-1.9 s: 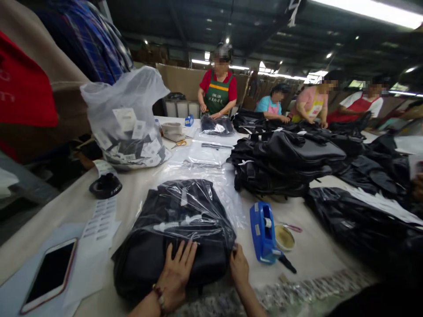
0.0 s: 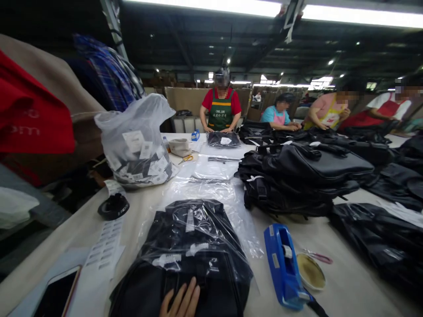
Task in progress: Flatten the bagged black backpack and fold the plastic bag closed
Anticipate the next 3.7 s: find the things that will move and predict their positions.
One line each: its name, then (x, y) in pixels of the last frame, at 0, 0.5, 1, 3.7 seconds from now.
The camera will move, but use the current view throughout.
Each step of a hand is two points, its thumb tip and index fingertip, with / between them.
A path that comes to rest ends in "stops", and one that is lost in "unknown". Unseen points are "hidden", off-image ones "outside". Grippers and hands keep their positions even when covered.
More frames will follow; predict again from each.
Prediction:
black backpack: hidden (189, 251) (192, 263) (192, 243)

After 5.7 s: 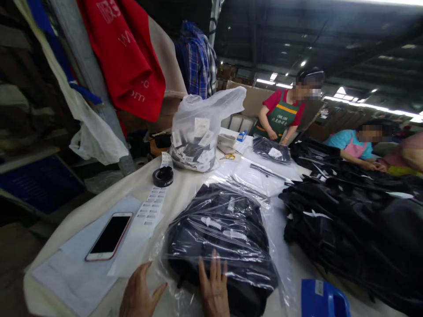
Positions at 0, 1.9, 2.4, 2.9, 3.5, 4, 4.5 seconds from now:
black backpack: (219, 248) (216, 245) (216, 245) (221, 250) (217, 249) (215, 259) (215, 255)
clear plastic packaging bag: (221, 240) (217, 250) (215, 259) (223, 257) (221, 241) (221, 242) (219, 250)
left hand: (162, 280)/(154, 266) (143, 242)/(144, 244) (127, 267)/(136, 263) (179, 255)/(186, 242) (213, 255)/(218, 236) (201, 262)/(214, 237) (202, 265)/(213, 238)

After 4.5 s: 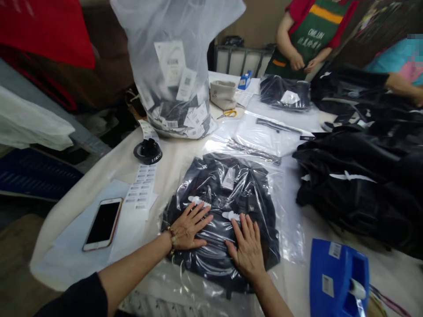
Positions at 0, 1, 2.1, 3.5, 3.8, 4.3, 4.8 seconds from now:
black backpack: (221, 220) (221, 209) (221, 207) (219, 207) stops
clear plastic packaging bag: (221, 227) (219, 243) (217, 234) (220, 225) stops
left hand: (204, 242)/(213, 216) (184, 281)/(198, 278) (184, 289)/(191, 284) (209, 268)/(206, 269) (216, 278)/(214, 271) (223, 281)/(223, 278) (225, 276)/(222, 276)
right hand: (228, 239)/(233, 220) (235, 313)/(217, 301) outside (237, 282)/(236, 291) (240, 280)/(237, 289) (239, 279)/(237, 289) (267, 315)/(255, 306)

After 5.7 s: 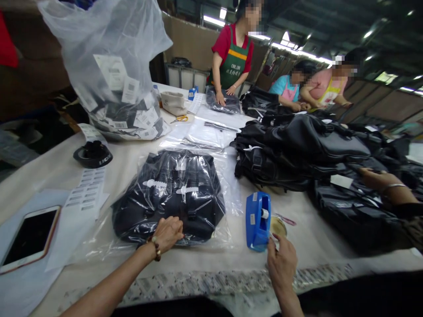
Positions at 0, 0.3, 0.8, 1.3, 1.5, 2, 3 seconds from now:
piece of clear tape: hidden hidden (278, 254) (272, 267) (272, 271) hidden hidden
right hand: (270, 239)/(270, 236) (271, 231)/(267, 237) (281, 261)/(278, 265) (274, 269)/(272, 276) (272, 273)/(275, 283) (246, 286)/(232, 291) (195, 232)/(199, 226)

